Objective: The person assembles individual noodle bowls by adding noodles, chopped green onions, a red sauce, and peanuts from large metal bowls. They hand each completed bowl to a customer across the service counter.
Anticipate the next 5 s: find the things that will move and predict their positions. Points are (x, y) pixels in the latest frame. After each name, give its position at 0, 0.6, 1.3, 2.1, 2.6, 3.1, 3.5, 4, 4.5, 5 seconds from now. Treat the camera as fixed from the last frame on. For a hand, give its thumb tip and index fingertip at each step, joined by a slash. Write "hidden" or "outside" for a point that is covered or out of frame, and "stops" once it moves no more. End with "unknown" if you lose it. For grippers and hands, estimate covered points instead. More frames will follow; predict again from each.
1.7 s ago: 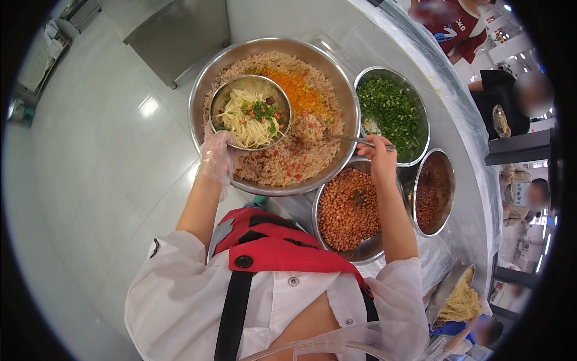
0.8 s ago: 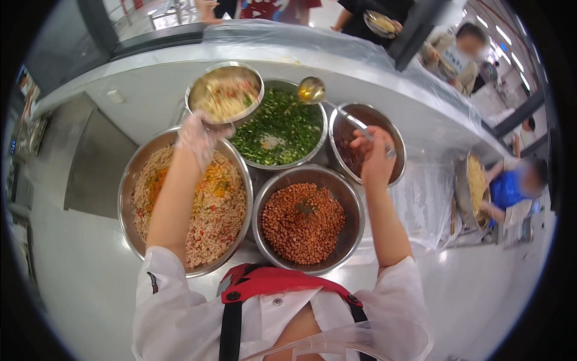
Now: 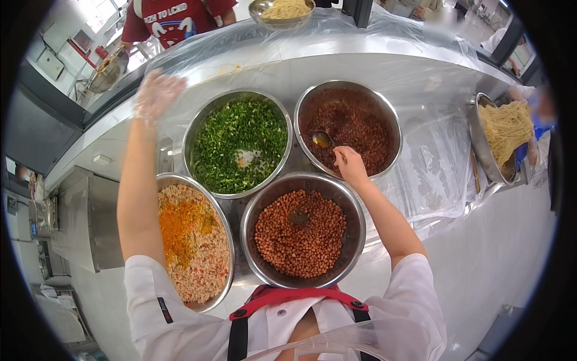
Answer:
long-handled metal ladle: (328, 146) (341, 151) (305, 228) (253, 240) (235, 155) (233, 159) (188, 224) (194, 234) (197, 239) (179, 240)
small steel bowl of noodles: (282, 11) (260, 52) (200, 232) (193, 265) (153, 249) (147, 247) (143, 261) (132, 304) (135, 306) (131, 277)
left hand: (156, 69)/(169, 78) (240, 57)/(245, 51) (195, 242)/(197, 225) (214, 264)/(200, 239) (188, 250)/(179, 228) (182, 253)/(172, 236) (184, 247)/(173, 231) (164, 293)/(154, 282) (167, 297)/(152, 287) (176, 251)/(170, 233)
right hand: (337, 153)/(336, 150) (366, 149)/(359, 151) (322, 242)/(320, 238) (306, 285)/(295, 280) (242, 145)/(243, 145) (236, 145)/(238, 145) (221, 236)/(213, 232) (212, 234)/(211, 233) (201, 217)/(204, 221) (222, 263)/(202, 265)

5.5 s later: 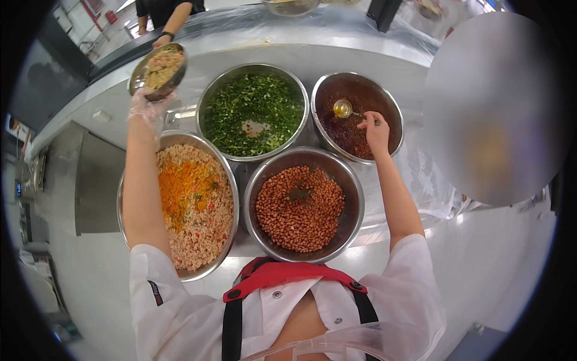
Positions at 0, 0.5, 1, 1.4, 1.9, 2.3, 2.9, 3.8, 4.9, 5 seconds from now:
long-handled metal ladle: (353, 113) (339, 133) (346, 139) (364, 132) (307, 208) (305, 212) (247, 175) (240, 123) (205, 218) (206, 217)
small steel bowl of noodles: (159, 71) (189, 10) (189, 10) hidden hidden hidden hidden hidden hidden hidden
small steel bowl of noodles: (290, 5) (290, 5) (270, 38) (253, 98) (211, 189) (200, 204) (208, 181) (164, 175) (130, 256) (130, 258)
left hand: (152, 90)/(159, 84) (180, 44)/(180, 56) (256, 55)/(257, 50) (227, 123)/(234, 114) (201, 214)/(202, 196) (199, 227)/(192, 208) (212, 203)/(205, 185) (181, 201)/(171, 185) (153, 262)/(147, 252) (153, 265)/(146, 253)
right hand: (367, 114)/(364, 115) (347, 142)/(346, 140) (363, 140)/(358, 142) (393, 134)/(386, 135) (321, 222)/(319, 220) (330, 208)/(324, 210) (288, 230)/(274, 226) (252, 112)/(251, 115) (221, 215)/(221, 215) (218, 209)/(218, 211)

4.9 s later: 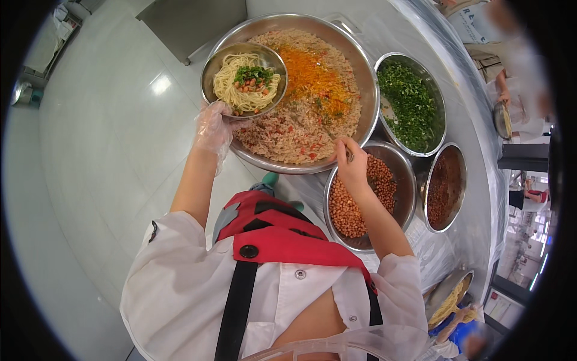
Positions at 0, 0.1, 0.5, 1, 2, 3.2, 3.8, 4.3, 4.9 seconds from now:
long-handled metal ladle: (323, 129) (324, 130) (362, 107) (443, 122) (436, 180) (434, 187) (459, 192) (444, 192) (370, 214)
small steel bowl of noodles: (244, 80) (241, 81) (275, 82) (390, 89) outside hidden hidden hidden hidden
small steel bowl of noodles: (502, 120) (502, 120) (502, 120) (502, 120) hidden (449, 83) (427, 128) (404, 149) (368, 136)
left hand: (230, 108)/(228, 92) (226, 111)/(225, 91) (257, 110)/(252, 84) (348, 96)/(351, 80) (474, 70)/(456, 65) (427, 80)/(430, 75) (401, 132)/(402, 120) (381, 156)/(383, 137) (334, 148)/(338, 125)
right hand: (341, 143)/(338, 142) (345, 137)/(339, 138) (394, 131)/(385, 128) (428, 182)/(432, 173) (435, 189)/(433, 186) (438, 197)/(435, 194) (460, 213)/(457, 207) (428, 238)/(432, 233) (372, 234)/(372, 232)

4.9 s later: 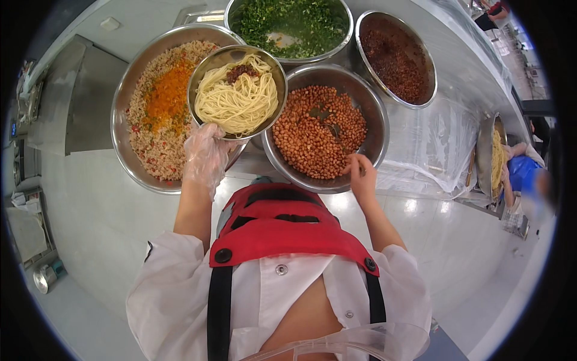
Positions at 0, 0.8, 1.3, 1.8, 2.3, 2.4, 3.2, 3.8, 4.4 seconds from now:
long-handled metal ladle: (335, 143) (292, 79) (304, 24) (296, 19) (185, 42) (182, 44) (172, 110) (243, 7) (315, 13)
small steel bowl of noodles: (237, 92) (223, 74) (169, 39) (164, 40) (106, 126) (100, 137) (86, 194) (157, 44) outside
left hand: (221, 130)/(216, 106) (236, 112)/(231, 86) (202, 96)/(196, 77) (200, 86)/(193, 71) (165, 130)/(161, 113) (160, 137)/(157, 120) (130, 197)/(124, 185) (180, 80)/(186, 61) outside
right hand: (352, 160)/(351, 158) (329, 153)/(317, 144) (310, 18)/(312, 20) (318, 5)/(314, 9) (233, 62)/(223, 59) (231, 52)/(220, 51) (182, 78)/(182, 85) (283, 66)/(269, 53) (315, 38)/(312, 35)

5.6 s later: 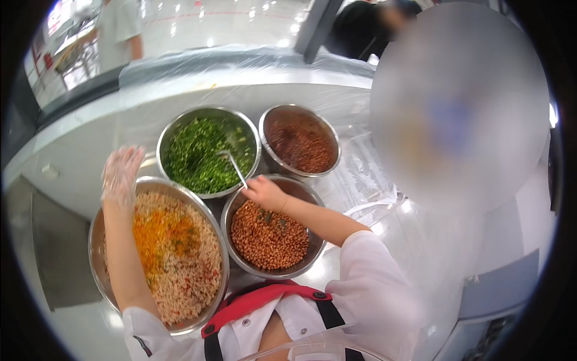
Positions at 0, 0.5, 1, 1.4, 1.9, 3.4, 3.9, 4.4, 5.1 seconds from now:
long-handled metal ladle: (234, 166) (270, 156) (328, 158) (319, 160) (329, 160) (323, 171) (324, 171) (326, 169) (330, 168)
left hand: (120, 152)/(125, 144) (118, 174)/(130, 165) (140, 209)/(145, 193) (162, 211)/(165, 197) (170, 217)/(173, 205) (164, 234)/(172, 221) (168, 236)/(172, 222) (168, 234)/(172, 221) (182, 238)/(181, 221)
right hand: (253, 196)/(245, 190) (289, 170)/(284, 168) (337, 164)/(334, 163) (323, 168)/(322, 166) (343, 161)/(338, 162) (343, 174)/(339, 174) (344, 175)/(340, 174) (346, 173)/(341, 173) (350, 173)/(346, 172)

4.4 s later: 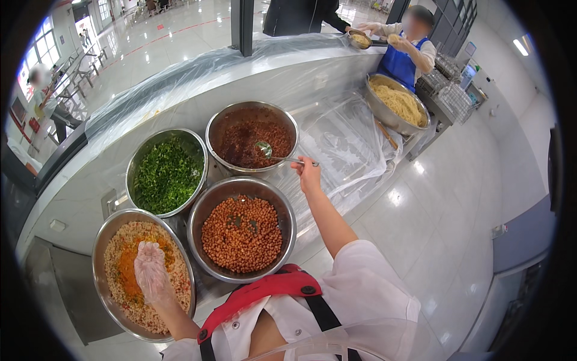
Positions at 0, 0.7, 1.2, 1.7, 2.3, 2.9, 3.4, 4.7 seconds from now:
long-handled metal ladle: (280, 158) (284, 155) (260, 196) (243, 233) (251, 219) (247, 208) (210, 134) (184, 167)
small steel bowl of noodles: (359, 40) (359, 40) (359, 40) (359, 40) (359, 40) (359, 40) (167, 155) (122, 232)
left hand: (139, 255)/(143, 243) (143, 255)/(145, 242) (141, 253)/(146, 241) (127, 220)/(131, 213) (127, 164)/(132, 162) (127, 125)/(130, 129) (163, 177)/(157, 171) (130, 256)/(127, 244)
right hand: (304, 156)/(299, 157) (307, 155)/(303, 155) (287, 182)/(282, 185) (261, 240)/(258, 239) (274, 205)/(270, 210) (272, 189)/(269, 194) (249, 124)/(241, 128) (185, 161)/(188, 162)

